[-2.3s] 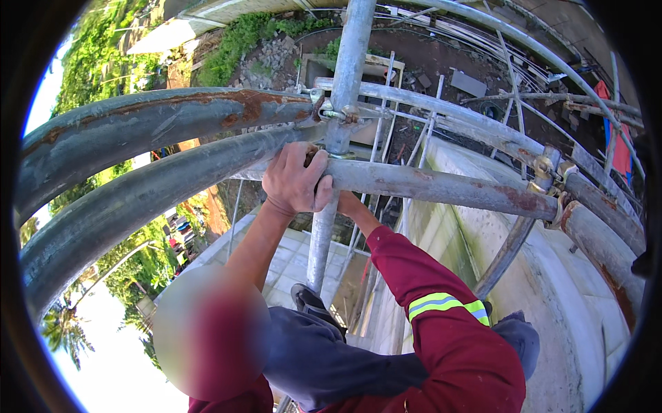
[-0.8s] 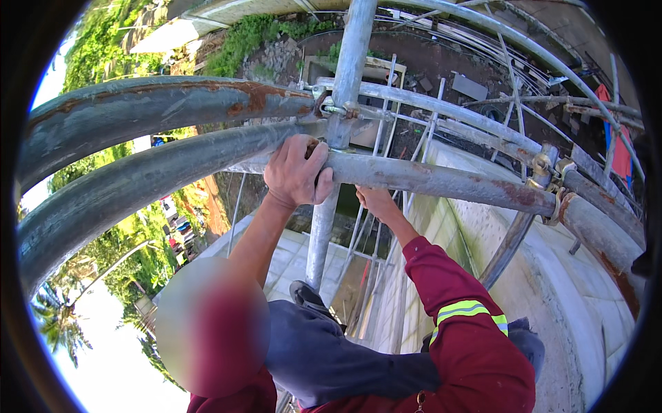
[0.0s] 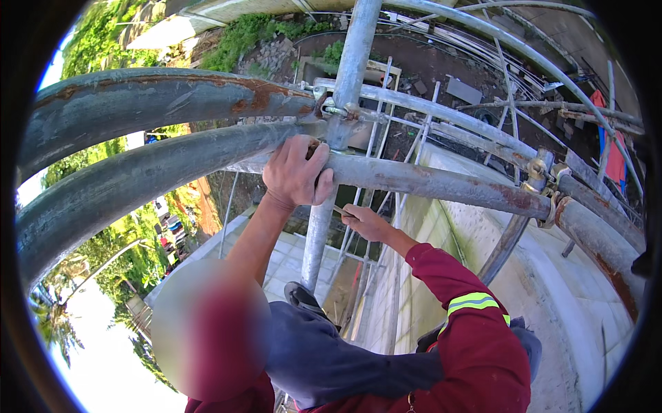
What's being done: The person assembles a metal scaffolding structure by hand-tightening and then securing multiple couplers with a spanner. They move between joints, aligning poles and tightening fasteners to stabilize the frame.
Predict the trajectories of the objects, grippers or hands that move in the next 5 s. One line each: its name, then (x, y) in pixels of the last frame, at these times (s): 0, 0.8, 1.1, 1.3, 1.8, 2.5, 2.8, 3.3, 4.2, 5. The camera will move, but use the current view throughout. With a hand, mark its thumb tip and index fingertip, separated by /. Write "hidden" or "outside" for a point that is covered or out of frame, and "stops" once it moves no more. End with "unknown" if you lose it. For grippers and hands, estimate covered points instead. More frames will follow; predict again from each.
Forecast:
metal ring spanner: (343, 213) (343, 198) (347, 198) (350, 197) (350, 194) (351, 190) (340, 196) (341, 194) (343, 190) (341, 213)
right hand: (342, 216)/(341, 215) (327, 189)/(326, 190) (315, 190)/(314, 173) (330, 186)/(324, 192) (372, 168)/(382, 162) (345, 183)/(344, 189) (332, 184)/(329, 193) (328, 188)/(325, 184) (331, 184)/(327, 181) (331, 182)/(326, 189)

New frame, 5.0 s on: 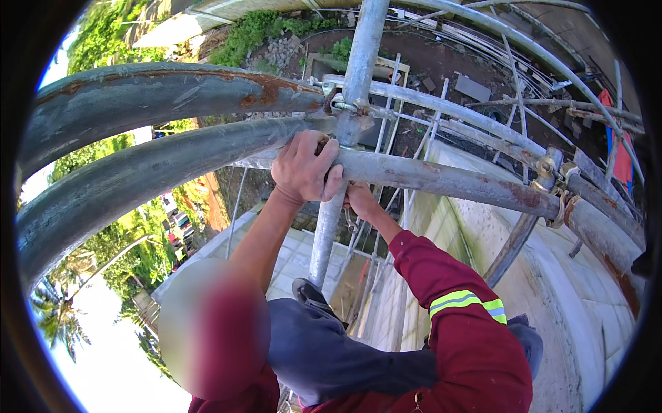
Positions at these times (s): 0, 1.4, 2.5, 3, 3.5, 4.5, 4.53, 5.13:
metal ring spanner: (349, 210) hidden (385, 147) (369, 164) (351, 184) hidden hidden hidden
right hand: (339, 179)/(334, 185) (332, 180)/(324, 183) (388, 175)/(390, 167) (335, 186)/(326, 187) (352, 183)/(347, 196) (324, 180)/(321, 166) (321, 178)/(319, 162) (333, 178)/(325, 184)

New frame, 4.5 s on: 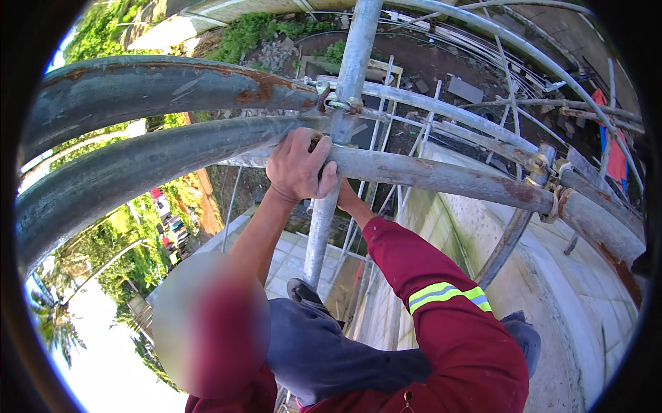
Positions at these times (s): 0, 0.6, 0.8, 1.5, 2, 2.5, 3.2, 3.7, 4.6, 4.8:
metal ring spanner: hidden hidden (358, 206) (386, 195) (375, 110) (357, 174) (300, 198) (370, 118) (341, 210) (377, 135)
left hand: (334, 163)/(325, 141) (327, 165)/(317, 144) (340, 162)/(331, 141) (334, 157)/(318, 132) (284, 160)/(276, 133) (282, 162)/(277, 134) (284, 155)/(279, 133) stops
right hand: (314, 178)/(311, 162) (325, 178)/(317, 184) (340, 175)/(343, 192) (391, 201)/(396, 201) (352, 116)/(372, 106) (352, 187)/(368, 194) (294, 184)/(295, 205) (356, 119)/(409, 110) (340, 217)/(363, 247) (365, 142)/(434, 144)

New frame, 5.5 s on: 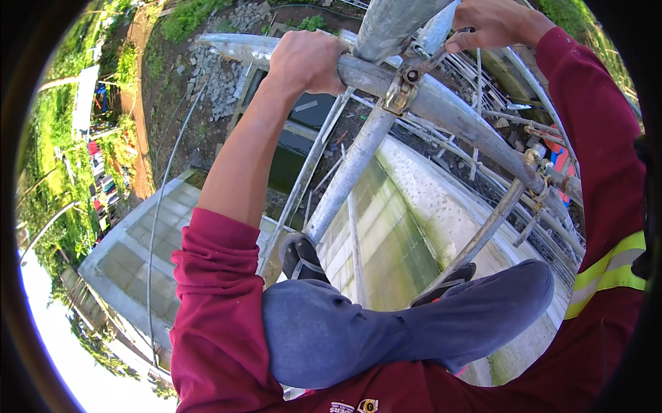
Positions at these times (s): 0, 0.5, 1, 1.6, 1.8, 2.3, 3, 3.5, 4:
metal ring spanner: (449, 45) (443, 38) (435, 39) (403, 143) (461, 120) (461, 68) (457, 106) (447, 102) (451, 147)
right hand: (452, 51)/(469, 39) (443, 37)/(462, 27) (440, 27)/(473, 20) (387, 151)/(379, 169) (470, 126)/(474, 166) (461, 70)/(494, 71) (462, 110)/(483, 148) (446, 106)/(466, 138) (458, 144)/(447, 181)

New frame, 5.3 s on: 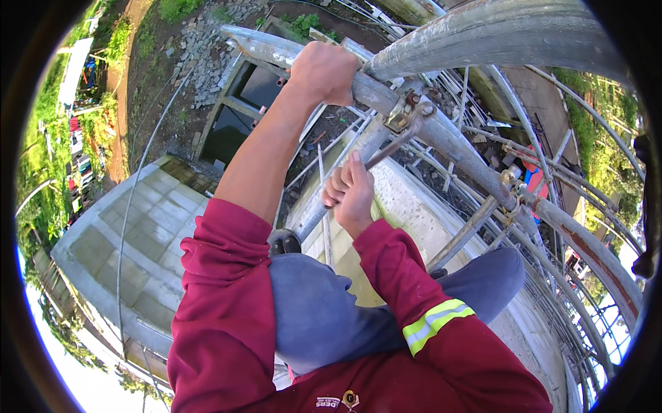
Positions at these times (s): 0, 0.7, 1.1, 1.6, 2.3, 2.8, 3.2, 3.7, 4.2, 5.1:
metal ring spanner: (378, 157) (465, 85) (433, 143) (441, 165) (451, 131) (413, 172) (467, 106) (405, 155) (464, 149) (367, 133)
right hand: (358, 153)/(349, 180) (467, 79)/(501, 87) (436, 152)/(446, 188) (449, 170)/(446, 210) (458, 133)/(478, 167) (424, 180)/(400, 208) (473, 106)/(507, 124) (409, 154)/(398, 193) (472, 157)/(467, 195) (381, 128)/(340, 152)

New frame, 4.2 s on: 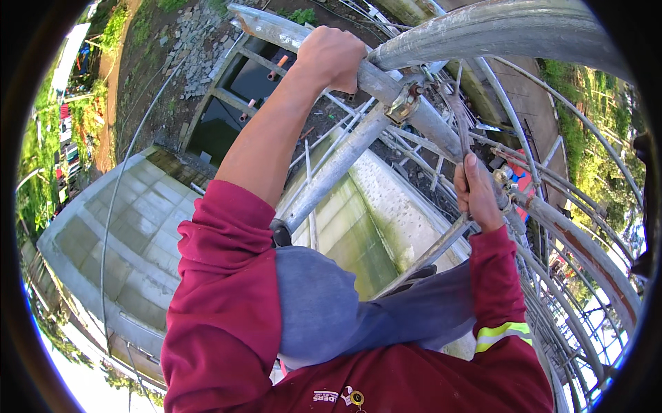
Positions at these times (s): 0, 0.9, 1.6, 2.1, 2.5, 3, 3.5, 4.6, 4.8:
metal ring spanner: (464, 145) (369, 122) (469, 109) (450, 74) (466, 83) (424, 147) (459, 146) (454, 114) (390, 148)
right hand: (473, 153)/(465, 190) (383, 117)/(341, 139) (476, 106)/(513, 126) (470, 62)/(505, 70) (472, 78)/(501, 78) (425, 146)/(409, 181) (467, 156)/(462, 197) (457, 118)/(479, 139) (391, 150)/(375, 178)

